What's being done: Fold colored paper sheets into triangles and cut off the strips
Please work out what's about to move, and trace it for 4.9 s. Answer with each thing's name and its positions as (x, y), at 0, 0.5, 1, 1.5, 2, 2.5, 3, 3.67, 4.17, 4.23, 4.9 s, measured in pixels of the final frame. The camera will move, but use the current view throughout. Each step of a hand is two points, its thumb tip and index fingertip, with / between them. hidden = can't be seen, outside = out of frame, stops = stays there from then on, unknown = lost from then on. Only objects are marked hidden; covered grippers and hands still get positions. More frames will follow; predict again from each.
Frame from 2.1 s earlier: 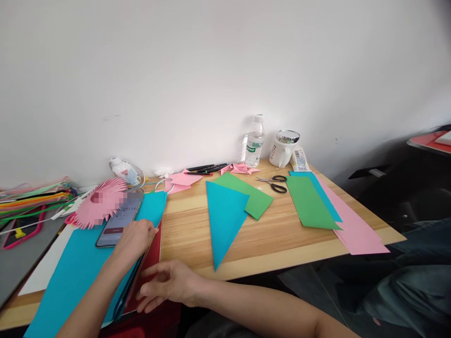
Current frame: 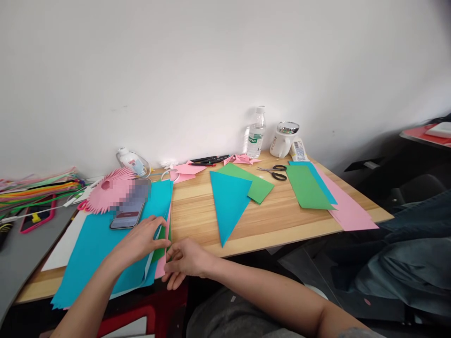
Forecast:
pink paper sheet: (163, 258) (163, 258) (165, 264) (167, 257) (166, 257) (166, 256) (166, 254) (168, 261) (169, 252) (170, 251) (178, 233)
stack of colored paper with blue top sheet: (113, 244) (113, 245) (112, 247) (110, 249) (108, 250) (108, 251) (106, 253) (109, 255) (108, 255) (109, 254) (113, 242)
left hand: (166, 239)/(166, 231) (160, 240)/(168, 234) (158, 263)/(168, 243) (161, 273)/(169, 244) (165, 267)/(169, 241) (164, 270)/(168, 241) (160, 266)/(167, 240) (157, 262)/(168, 237) (156, 279)/(171, 246) (153, 279)/(170, 247) (163, 275)/(173, 241)
right hand: (153, 270)/(166, 267) (164, 280)/(168, 254) (168, 277)/(166, 265) (170, 279)/(169, 261) (168, 276)/(168, 267) (172, 278)/(169, 271) (165, 273)/(164, 268) (169, 261)/(166, 262) (171, 260)/(168, 263) (172, 258)/(168, 261) (177, 229)/(180, 221)

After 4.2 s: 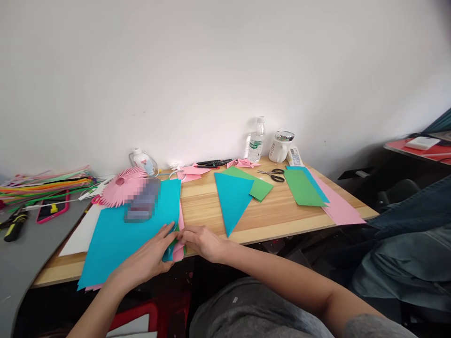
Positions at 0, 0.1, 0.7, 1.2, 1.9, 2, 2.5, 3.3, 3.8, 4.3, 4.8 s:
pink paper sheet: (180, 239) (181, 238) (186, 225) (195, 203) (245, 152) (244, 160) (237, 179) (237, 179) (237, 179) (237, 179) (237, 168)
stack of colored paper with blue top sheet: (130, 234) (131, 233) (135, 224) (135, 224) (135, 224) (135, 224) (135, 224) (120, 233) (116, 230) (125, 223) (125, 223)
left hand: (168, 262)/(181, 235) (165, 262)/(179, 236) (174, 259)/(182, 231) (174, 255)/(182, 229) (216, 222)/(209, 227) (213, 225)/(204, 230) (179, 230)/(178, 211) (155, 239)/(162, 226) (164, 223)/(171, 211) unknown
right hand: (182, 244)/(180, 247) (183, 243)/(179, 246) (187, 219)/(189, 213) (216, 181)/(216, 184) (274, 164)/(274, 160) (272, 166)/(271, 163) (252, 174)/(251, 165) (184, 265)/(184, 234) (166, 267)/(171, 238) (215, 214)/(209, 216) (245, 194)/(239, 189)

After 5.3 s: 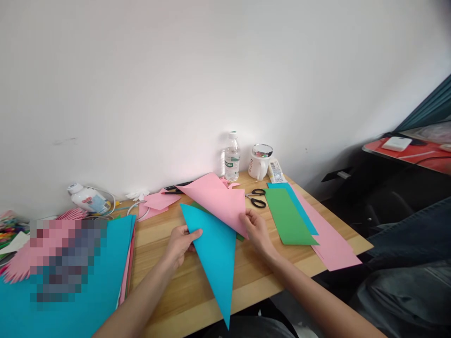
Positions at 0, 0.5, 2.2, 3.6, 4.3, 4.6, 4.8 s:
pink paper sheet: (218, 198) (214, 224) (217, 243) (193, 261) (225, 250) (230, 255) (233, 255)
blue folded paper triangle: (216, 252) (175, 267) (147, 214) (145, 226) stops
left hand: (205, 228)/(200, 230) (167, 227)/(169, 226) (139, 204)/(137, 194) (186, 326)/(195, 333) (190, 295)/(206, 276) (179, 279)/(202, 258) (190, 274)/(208, 256)
right hand: (241, 211)/(240, 217) (242, 208)/(239, 203) (237, 279)/(216, 267) (236, 276)/(222, 251) (224, 257)/(240, 257) (226, 258)/(220, 234) (225, 240)/(218, 229)

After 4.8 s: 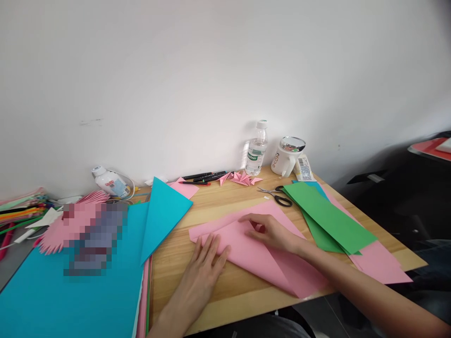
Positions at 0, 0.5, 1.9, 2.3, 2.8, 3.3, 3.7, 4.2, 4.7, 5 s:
pink paper sheet: (254, 250) (264, 243) (256, 243) (253, 239) (254, 239) (253, 238) (252, 238) (253, 239) stops
left hand: (211, 264)/(230, 248) (221, 246)/(220, 228) (210, 252)/(215, 230) (205, 255)/(214, 231) (204, 259)/(214, 238) (207, 259)/(211, 239) (207, 261)/(212, 237) (208, 262)/(212, 238) (208, 263)/(211, 239) (204, 265)/(211, 243)
right hand: (248, 234)/(241, 222) (246, 220)/(246, 222) (250, 216)/(246, 218) (251, 215)/(249, 217) (253, 217)/(251, 219) (252, 215)/(251, 217) (252, 215)/(250, 216) (252, 215)/(252, 218) (252, 215)/(253, 219) (253, 215)/(254, 221)

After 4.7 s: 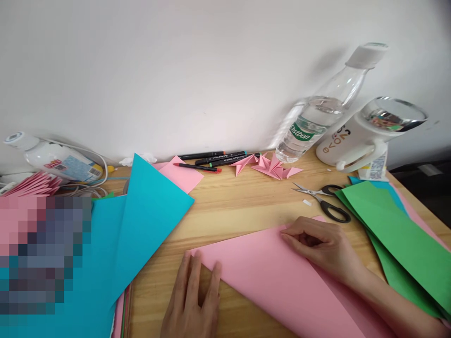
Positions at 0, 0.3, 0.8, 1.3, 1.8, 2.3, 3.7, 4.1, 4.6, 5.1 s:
pink paper sheet: (289, 283) (287, 283) (287, 283) (287, 282) (287, 283) (289, 282) (310, 295) (321, 307) (304, 290) (297, 285)
left hand: (212, 297)/(218, 266) (206, 294)/(217, 267) (206, 293)/(217, 266) (207, 293)/(218, 266) (207, 293)/(216, 267) (206, 290)/(216, 265) (215, 287)/(207, 259) (212, 280)/(220, 273) (270, 248)/(270, 252) (263, 263)/(264, 238)
right hand: (286, 235)/(285, 241) (288, 235)/(287, 244) (287, 234)/(284, 240) (287, 235)/(282, 237) (287, 235)/(284, 239) (288, 234)/(285, 239) (293, 243)/(286, 242) (299, 256)/(290, 249) (292, 250)/(285, 245) (286, 243)/(282, 247)

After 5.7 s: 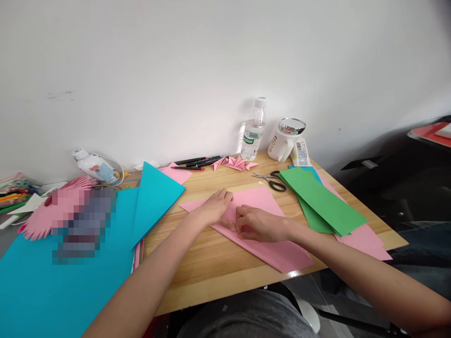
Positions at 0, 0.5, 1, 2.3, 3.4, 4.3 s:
pink paper sheet: (254, 227) (254, 226) (252, 224) (254, 226) (255, 228) (260, 247)
left hand: (232, 230)/(232, 207) (230, 229)/(233, 206) (234, 232)/(233, 206) (250, 277)/(241, 239) (206, 232)/(187, 206) (197, 225)/(189, 211)
right hand: (241, 234)/(242, 237) (236, 240)/(236, 243) (257, 269)/(259, 273) (259, 258)/(234, 203) (260, 256)/(235, 203) (239, 227)/(237, 205)

